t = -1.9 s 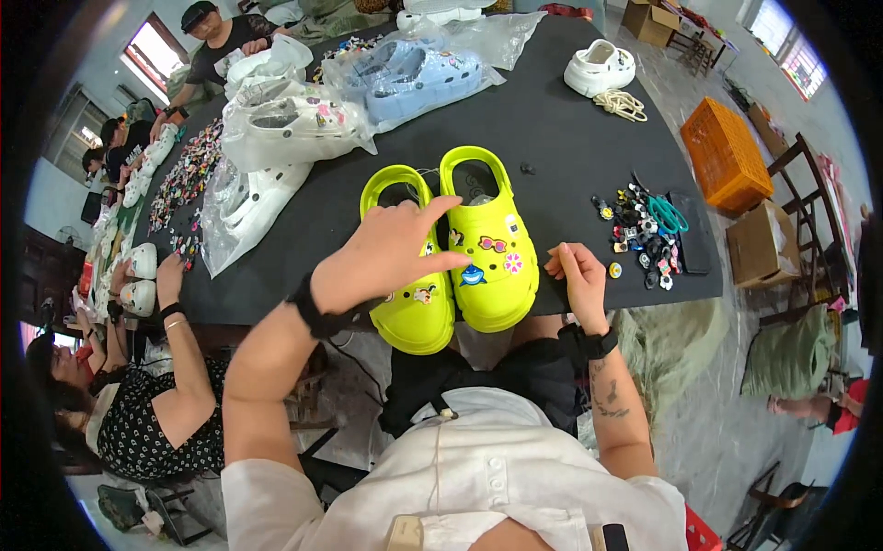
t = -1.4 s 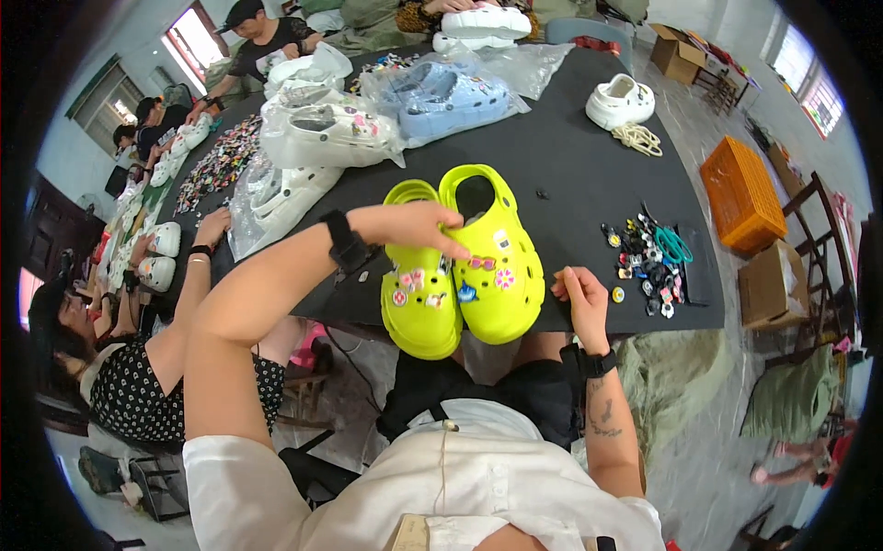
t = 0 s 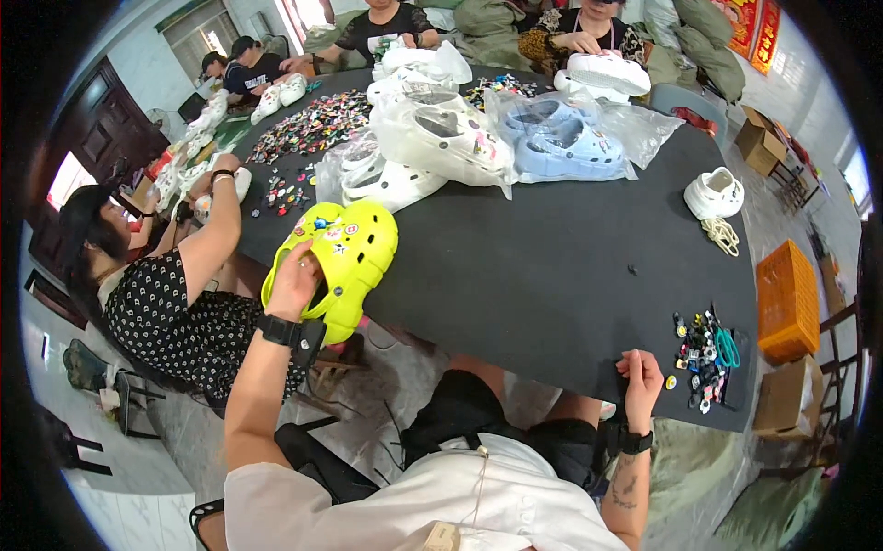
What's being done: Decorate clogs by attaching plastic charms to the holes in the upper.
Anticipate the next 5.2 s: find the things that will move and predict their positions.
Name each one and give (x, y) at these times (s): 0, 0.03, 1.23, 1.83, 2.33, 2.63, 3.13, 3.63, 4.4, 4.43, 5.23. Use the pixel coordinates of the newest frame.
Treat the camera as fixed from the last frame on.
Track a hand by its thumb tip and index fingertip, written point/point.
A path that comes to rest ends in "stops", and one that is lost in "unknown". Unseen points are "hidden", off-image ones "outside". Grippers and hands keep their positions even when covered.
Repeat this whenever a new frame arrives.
lime green clog: (324, 306) (322, 306) (346, 233) stops
lime green clog: (338, 259) (336, 259) (372, 246) stops
white clog with green and blue charms: (439, 121) (439, 121) (439, 121) (470, 129) (531, 209) (547, 156) (522, 270) (521, 271) (547, 281) stops
white clog with pink charms: (448, 149) (448, 149) (448, 149) (444, 149) (473, 208) (543, 190) (586, 278) (581, 274) (604, 292) stops
clear plastic bag: (443, 138) (443, 138) (443, 138) (449, 145) (488, 207) (541, 161) (558, 294) (560, 300) (572, 312) stops
left hand: (310, 244)/(314, 242) (311, 242)/(313, 240) (404, 149)/(377, 111) (407, 104)/(402, 104) (482, 89)/(472, 92) (524, 72)/(521, 78) (503, 357)/(516, 306) (489, 351)/(479, 310) (481, 391)/(481, 395) stops

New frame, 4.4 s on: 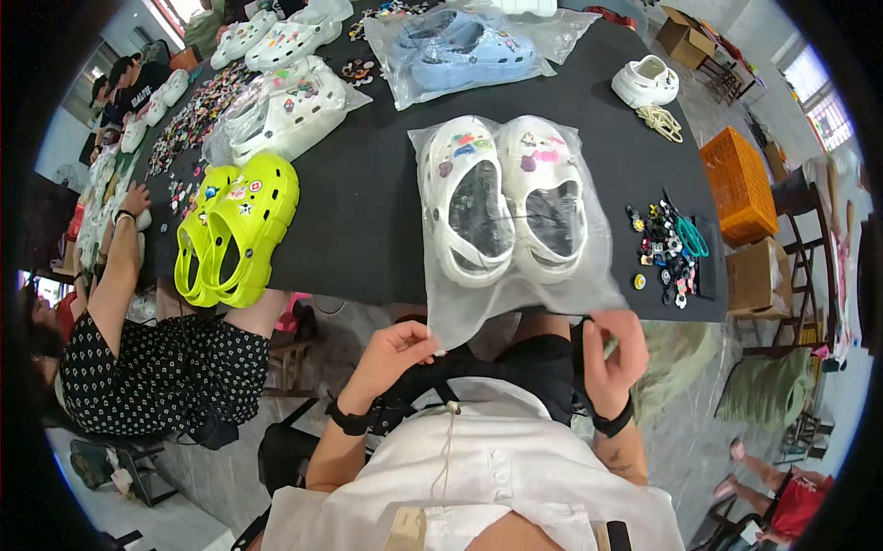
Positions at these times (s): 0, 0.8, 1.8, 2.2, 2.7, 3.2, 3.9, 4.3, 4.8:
white clog with green and blue charms: (466, 200) (471, 198) (487, 196) (499, 208) (499, 208) (481, 224) (469, 282) (498, 311) (463, 317)
white clog with pink charms: (541, 197) (546, 198) (548, 199) (556, 201) (556, 201) (554, 205) (554, 238) (563, 237) (568, 248)
clear plastic bag: (509, 227) (514, 230) (526, 238) (534, 230) (544, 243) (525, 251) (491, 231) (363, 203) (246, 248)
left hand: (433, 342)/(436, 343) (434, 346)/(435, 344) (407, 339)/(398, 329) (453, 341)/(455, 312) (511, 371)/(495, 356) (413, 197)/(418, 189) (403, 112)/(410, 133) (228, 103)/(250, 105) (130, 229)/(143, 210)
right hand: (590, 323)/(599, 318) (436, 357)/(433, 358) (652, 303)/(649, 328) (663, 304)/(642, 328) (543, 325)/(547, 284) (508, 318)/(521, 288) (556, 353)/(551, 348) (587, 361)/(587, 364) (590, 342)/(586, 338)

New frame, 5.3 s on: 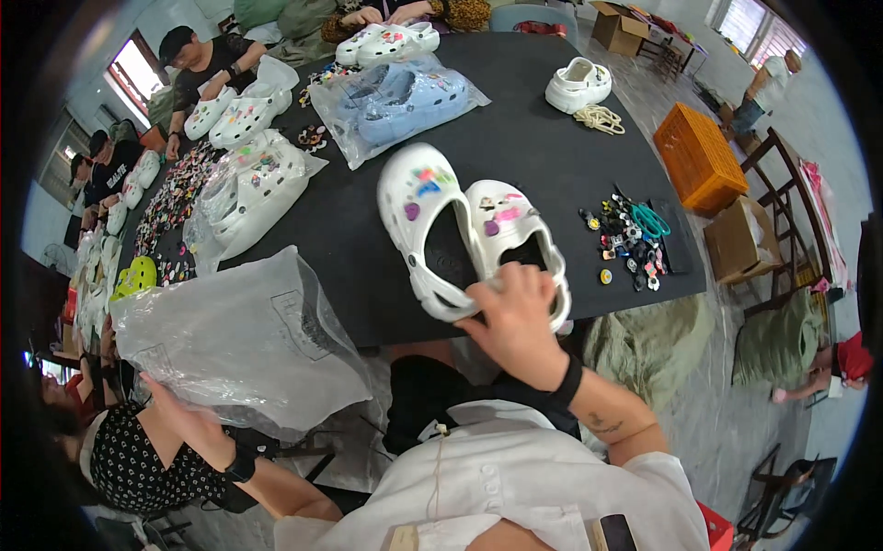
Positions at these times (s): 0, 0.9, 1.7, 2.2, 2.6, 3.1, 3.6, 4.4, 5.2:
white clog with green and blue charms: (429, 229) (434, 253) (434, 253) (434, 253) (434, 253) (434, 253) (434, 253) (436, 249) (447, 260)
clear plastic bag: (246, 344) (323, 373) (447, 378) (427, 380) (475, 379) (473, 352) (412, 318) (475, 267) (486, 269)
left hand: (147, 380)/(148, 356) (255, 418)/(314, 384) (404, 394)/(384, 350) (437, 418)/(424, 376) (428, 428)/(436, 388) (488, 388)/(479, 337) (390, 329)/(391, 329) (446, 300)/(469, 274) (431, 255)/(434, 215)
right hand: (473, 319)/(478, 302) (426, 428)/(417, 298) (447, 417)/(421, 417) (447, 447)/(398, 385) (476, 390)/(453, 345) (460, 363)/(461, 327) (485, 371)/(478, 319) (478, 347)/(474, 323) (473, 350)/(476, 326)

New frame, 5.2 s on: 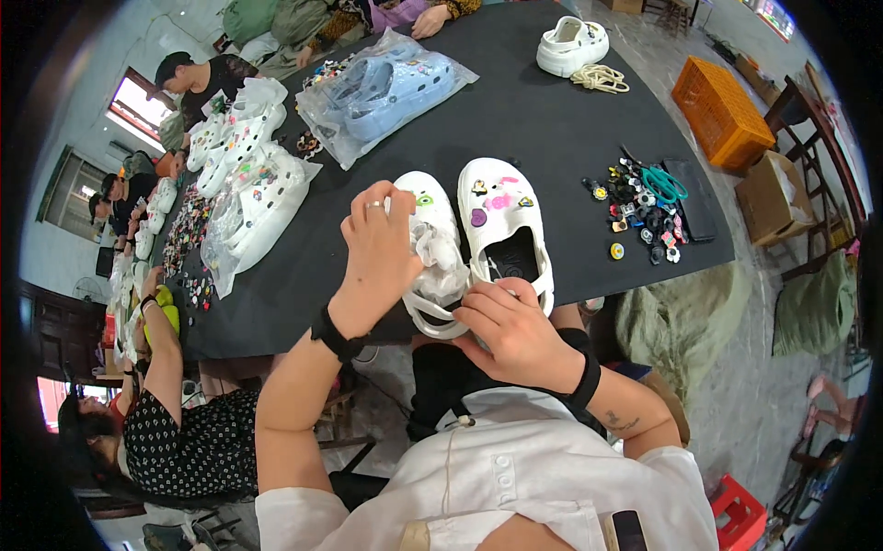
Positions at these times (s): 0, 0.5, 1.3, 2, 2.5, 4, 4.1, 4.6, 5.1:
white clog with green and blue charms: (432, 251) (428, 249) (426, 248) (427, 247) (418, 246) (444, 209) (442, 209) (504, 239) (500, 235)
white clog with pink charms: (505, 237) (505, 237) (505, 237) (505, 237) (505, 237) (505, 237) (408, 262) (432, 253) (438, 263)
clear plastic bag: (437, 264) (435, 255) (428, 251) (502, 195) stops
left hand: (419, 246)/(413, 207) (420, 237)/(421, 207) (418, 257)/(401, 177) (411, 226)/(442, 195) (426, 249)/(408, 242) (358, 296)/(342, 254) (407, 311)/(354, 253) (445, 312)/(392, 226) (448, 319)/(397, 247)
right hand: (466, 341)/(464, 317) (465, 342)/(465, 324) (466, 339)/(462, 319) (452, 343)/(454, 328) (558, 281)/(568, 247) (498, 272)/(510, 187) (489, 265)/(497, 186) (516, 329)/(550, 265) (516, 331)/(547, 232)

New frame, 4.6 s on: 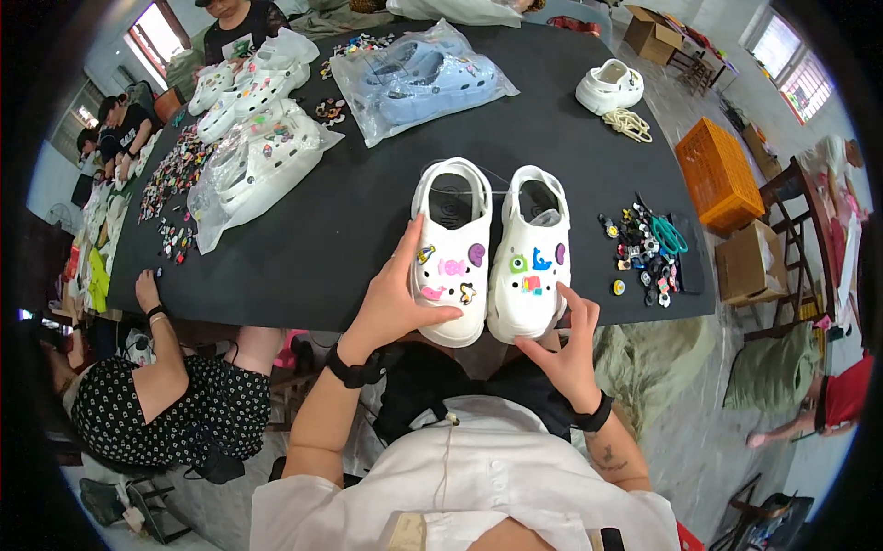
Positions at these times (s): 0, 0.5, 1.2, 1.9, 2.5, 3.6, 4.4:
small pink charm: (432, 292) (432, 292) (417, 294) (407, 295) hidden hidden hidden
multicolored block charm: (531, 284) (531, 284) (531, 284) (531, 284) (531, 284) (543, 278) (561, 276)
left hand: (456, 316)/(419, 217) (460, 323)/(419, 240) (447, 300)/(426, 306) (399, 285)/(403, 305) (495, 381)/(486, 373) (503, 345)/(528, 325) (497, 343)/(529, 324)
right hand: (518, 343)/(562, 289) (518, 345)/(567, 258) (494, 368)/(484, 311) (487, 366)/(470, 315) (534, 360)/(546, 345) (518, 286)/(555, 285) (561, 275)/(562, 296)

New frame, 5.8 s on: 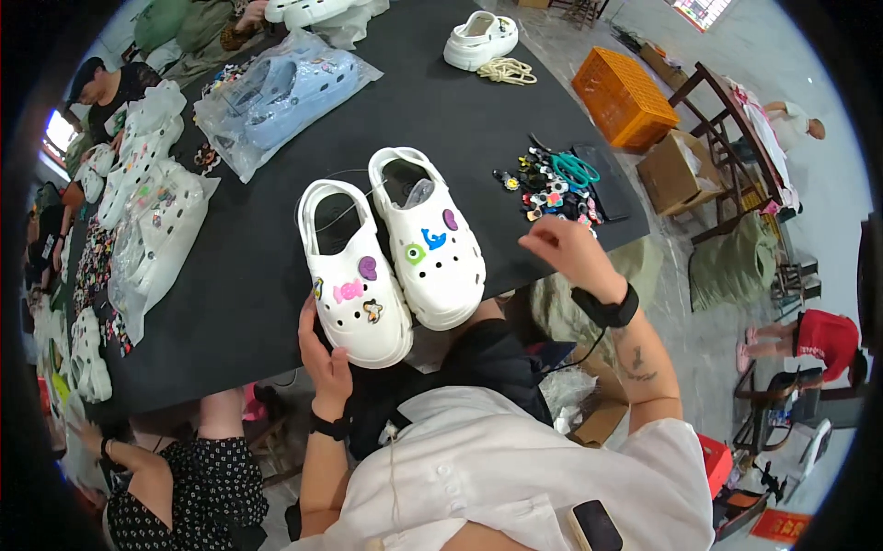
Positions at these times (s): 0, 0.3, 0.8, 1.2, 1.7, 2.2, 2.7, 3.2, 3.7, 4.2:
small yellow charm: hidden hidden (512, 184) (506, 235) (451, 265) (436, 273) (437, 274) (436, 274) (425, 271) (422, 271)
left hand: (342, 340)/(315, 302) (337, 346)/(310, 302) (340, 346)/(312, 298) (344, 346)/(313, 298) (343, 344)/(315, 298) (346, 344)/(316, 299) (353, 345)/(321, 299) (353, 346)/(322, 300) (350, 335)/(309, 293) (412, 244)/(405, 192)
right hand: (526, 242)/(536, 240) (547, 195)/(548, 186) (515, 191)/(525, 181) (511, 239)/(505, 227) (462, 264)/(451, 253) (444, 270)/(437, 262) (447, 269)/(447, 170) (436, 275)/(446, 183) (428, 271)/(440, 189) (430, 277)/(437, 257)

